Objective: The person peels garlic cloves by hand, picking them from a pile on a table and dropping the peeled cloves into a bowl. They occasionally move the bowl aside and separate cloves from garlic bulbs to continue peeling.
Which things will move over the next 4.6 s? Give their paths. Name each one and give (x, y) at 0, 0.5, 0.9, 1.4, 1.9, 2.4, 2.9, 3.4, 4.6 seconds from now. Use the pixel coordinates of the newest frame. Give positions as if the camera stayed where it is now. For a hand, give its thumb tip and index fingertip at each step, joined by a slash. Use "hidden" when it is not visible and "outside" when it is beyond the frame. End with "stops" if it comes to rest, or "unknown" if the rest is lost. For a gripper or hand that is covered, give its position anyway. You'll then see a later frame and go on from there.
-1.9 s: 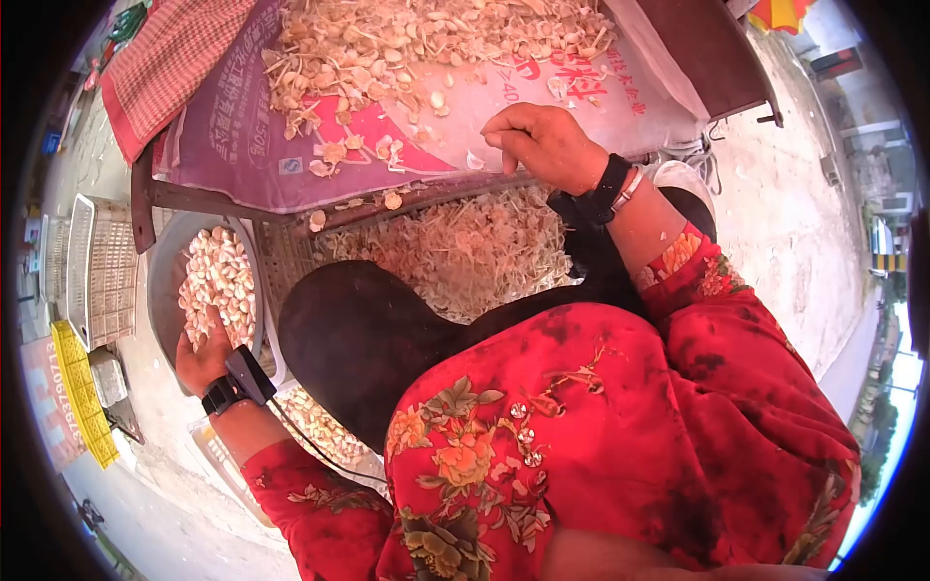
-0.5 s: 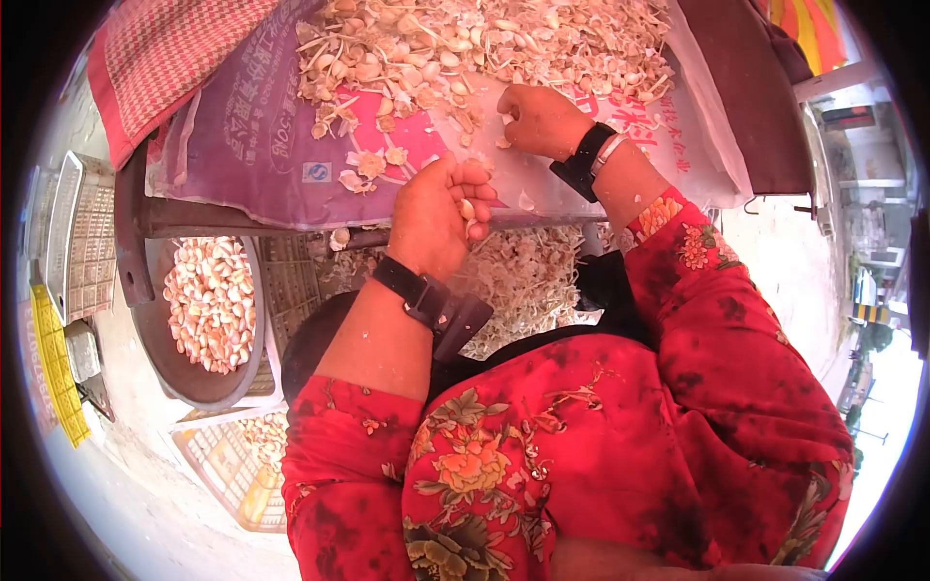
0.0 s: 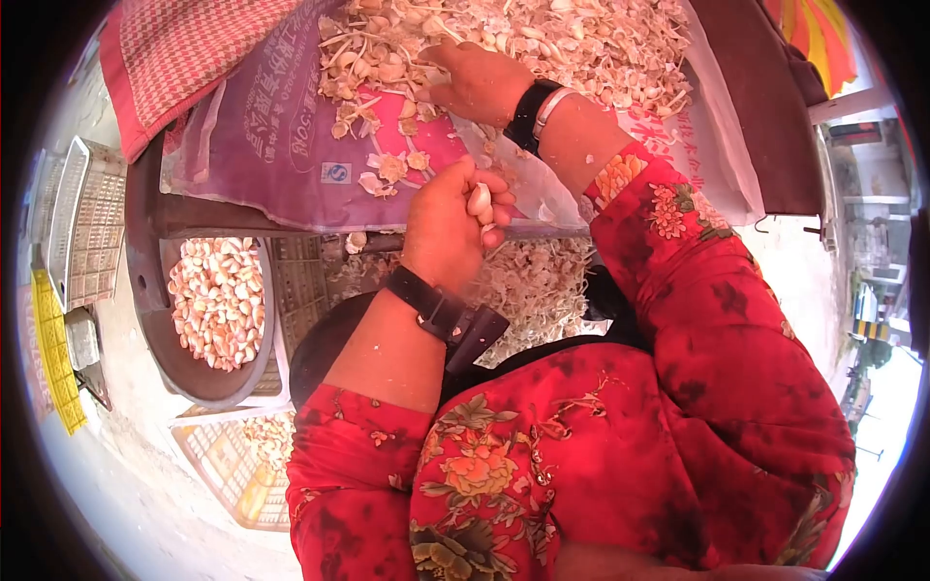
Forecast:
handful of large garlic cloves: (481, 203) (487, 205) (494, 203) (501, 200) (521, 206) (515, 205) (514, 208) (504, 206) (497, 206)
plump white garlic clove: hidden hidden hidden (553, 138) (577, 158) (638, 285) hidden hidden hidden
left hand: (463, 160)/(495, 183) (485, 166)/(502, 182) (499, 171)/(509, 180) (506, 168)/(516, 178) (527, 174)/(537, 183) (519, 166)/(533, 185) (514, 170)/(530, 185) (488, 159)/(527, 180) (487, 172)/(513, 180)
right hand: (429, 91)/(433, 62) (530, 110)/(536, 115) (564, 115)/(563, 103) (559, 140)/(551, 126) (590, 155)/(572, 147) (676, 304)/(626, 247) (703, 433)/(669, 399) (540, 147)/(534, 140) (481, 104)/(462, 97)

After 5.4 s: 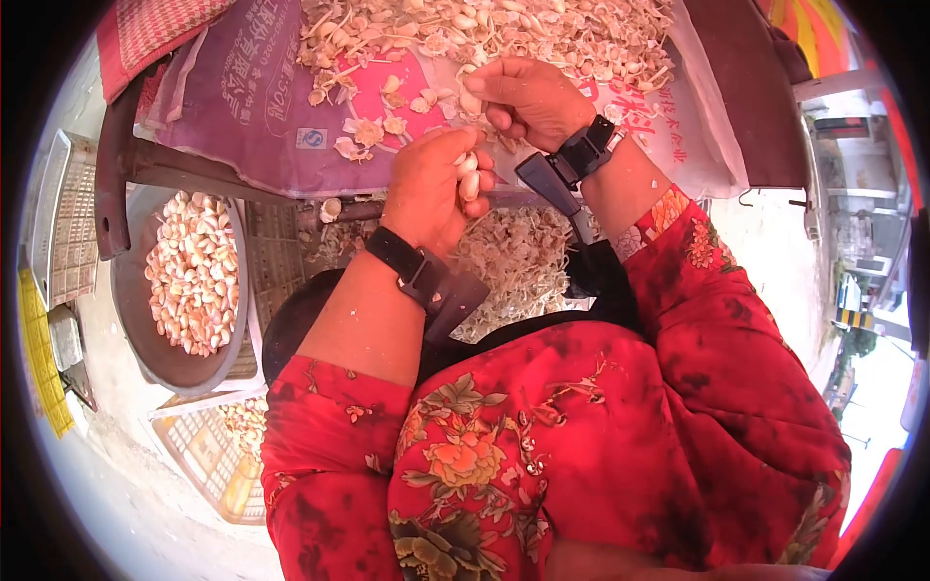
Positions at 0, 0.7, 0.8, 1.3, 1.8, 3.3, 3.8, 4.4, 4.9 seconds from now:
handful of large garlic cloves: (468, 176) (480, 182) (481, 181) (495, 180) (499, 174) hidden hidden hidden hidden
garlic clove with loose skin: (471, 96) (540, 136) (575, 201) (581, 191) (586, 183) (520, 267) (531, 295) (487, 201) (478, 195)
left hand: (469, 130)/(482, 139) (487, 132)/(499, 151) (492, 136)/(502, 155) (501, 133)/(516, 151) (495, 117)/(524, 141) (152, 324)/(170, 272) (541, 289)/(540, 284) (478, 152)/(495, 180) (488, 145)/(503, 173)
right hand: (475, 84)/(475, 88) (554, 146)/(539, 139) (605, 206)/(572, 204) (760, 435)/(712, 429) (616, 197)/(582, 164) (553, 252)/(545, 254) (550, 291)/(544, 283) (585, 149)/(583, 150) (560, 84)/(558, 75)

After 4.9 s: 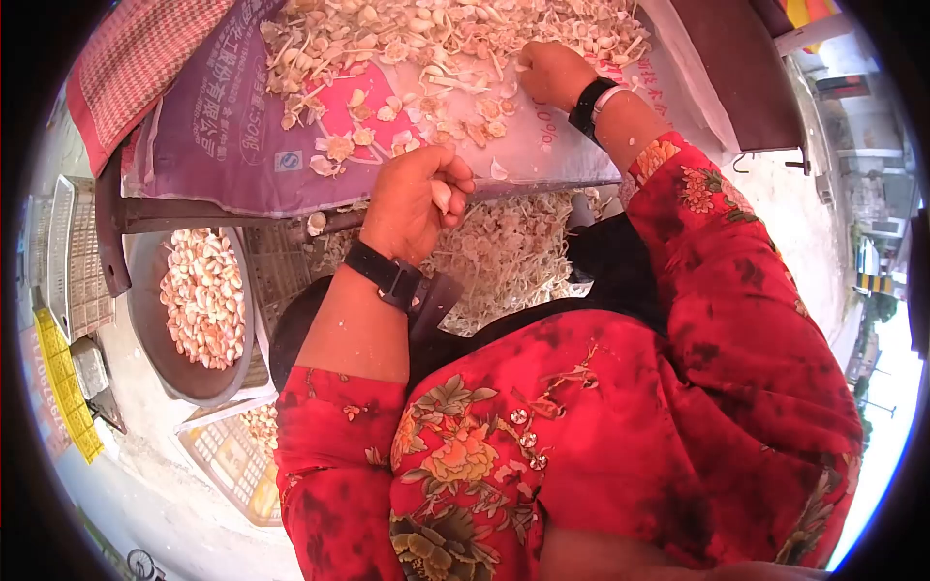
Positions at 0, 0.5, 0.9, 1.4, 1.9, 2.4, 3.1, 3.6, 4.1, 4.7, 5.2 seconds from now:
handful of small garlic cloves: hidden (444, 189) (447, 185) (456, 216) (424, 208) (418, 196) (417, 191) (398, 186) (408, 190) (422, 185) (456, 201)
left hand: (444, 145)/(462, 170) (444, 145)/(472, 158) (457, 139)/(462, 146) (471, 164)/(480, 171) (431, 159)/(452, 167) (415, 156)/(433, 164) (411, 151)/(434, 159) (375, 142)/(412, 148) (398, 151)/(422, 159) (415, 143)/(433, 155) (476, 168)/(481, 167)
right hand: (525, 70)/(524, 61) (492, 69)/(481, 65) (501, 97)/(495, 99) (502, 182)/(497, 181) (468, 125)/(468, 128) (463, 99)/(453, 93) (413, 101)/(407, 94) (377, 107)/(370, 101) (390, 93)/(385, 87) (440, 94)/(444, 89) (468, 148)/(483, 159)

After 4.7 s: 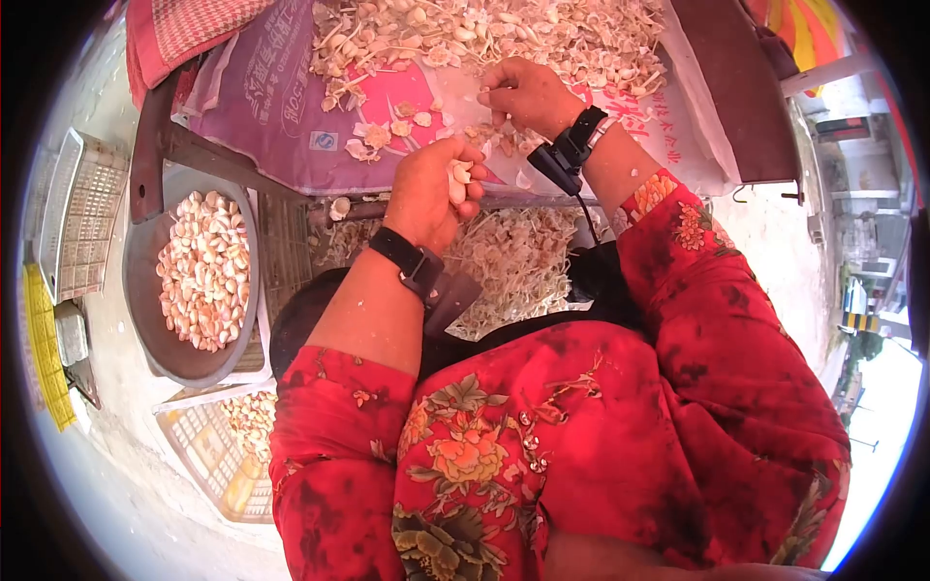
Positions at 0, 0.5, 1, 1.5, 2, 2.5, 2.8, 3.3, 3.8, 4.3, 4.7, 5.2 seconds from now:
handful of small garlic cloves: (459, 180) (491, 198) (507, 186) (480, 187) (487, 186) (483, 183) (480, 177) (483, 178) (481, 177) (481, 183) (482, 182) (474, 181)
left hand: (458, 140)/(473, 154) (514, 170)/(517, 170) (521, 163)/(535, 160) (494, 152)/(504, 151) (499, 150)/(505, 156) (497, 147)/(503, 151) (477, 137)/(497, 152) (481, 138)/(501, 156) (485, 137)/(501, 156) (484, 144)/(499, 162) (483, 142)/(496, 162) (479, 140)/(489, 162)
right hand: (481, 100)/(485, 96) (508, 150)/(518, 164) (555, 146)/(561, 140) (481, 95)/(474, 82) (536, 132)/(535, 138) (498, 99)/(487, 88) (513, 106)/(508, 98) (505, 37)/(491, 22) (486, 95)/(469, 81) (537, 108)/(521, 90) (505, 100)/(497, 94) (497, 96)/(492, 88)

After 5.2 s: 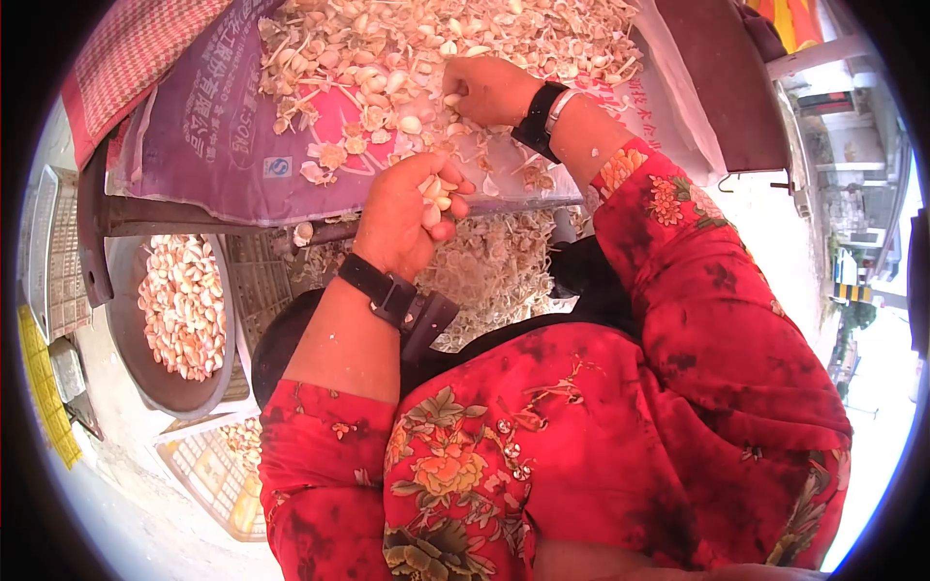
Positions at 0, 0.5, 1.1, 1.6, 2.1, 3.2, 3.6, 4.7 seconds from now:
handful of small garlic cloves: (434, 199) (447, 178) (462, 194) (457, 199) (473, 206) (474, 195) (490, 211) hidden
left hand: (436, 153)/(449, 177) (439, 136)/(471, 143) (466, 153)/(485, 171) (464, 160)/(481, 176) (481, 169)/(496, 185) (480, 155)/(495, 171) (491, 159)/(520, 182) (233, 472)/(238, 467)
right hand: (458, 98)/(453, 90) (480, 124)/(464, 117) (483, 114)/(468, 113) (503, 114)/(495, 105) (707, 233)/(706, 230) (519, 112)/(512, 103) (521, 183)/(505, 173) (525, 154)/(518, 148)

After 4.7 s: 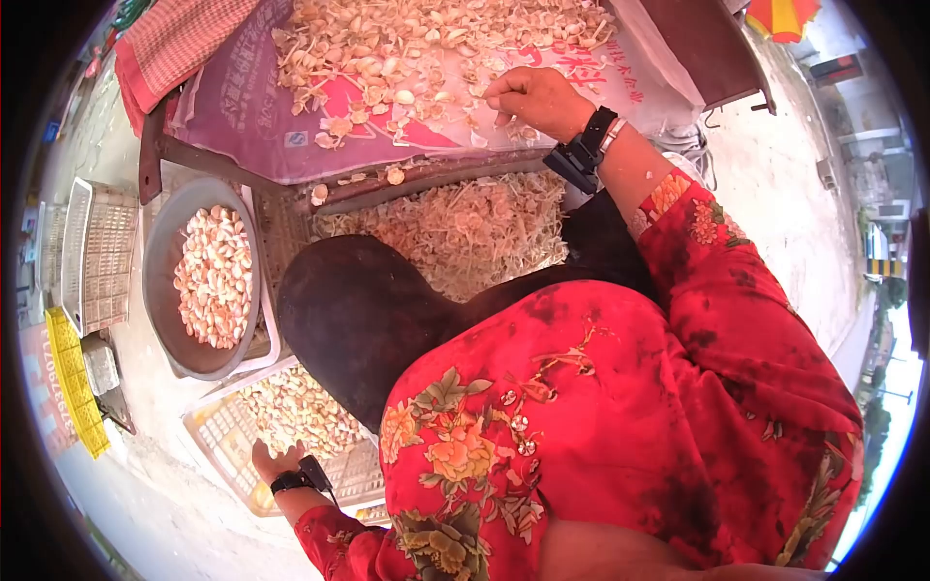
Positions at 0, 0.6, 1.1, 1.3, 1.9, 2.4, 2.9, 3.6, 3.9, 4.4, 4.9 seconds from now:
few peeled garlic cloves: hidden hidden hidden (399, 125) (385, 140) (394, 141) (402, 135) (393, 141) stops
left hand: (253, 435)/(260, 434) (285, 150)/(322, 133) (432, 120)/(437, 129) (397, 117)/(404, 125) (386, 113)/(397, 125) (396, 119)/(406, 128) (403, 115)/(412, 124) (388, 109)/(406, 125) (391, 112)/(409, 124) (377, 104)/(402, 119) (377, 109)/(403, 119)
right hand: (494, 101)/(490, 99) (459, 92)/(447, 90) (446, 129)/(447, 127) (447, 139)/(445, 134) (408, 107)/(400, 95) (427, 189)/(396, 155) (453, 201)/(426, 182) (423, 90)/(412, 85) (419, 75)/(420, 75) (402, 69)/(397, 72) (407, 80)/(409, 76)

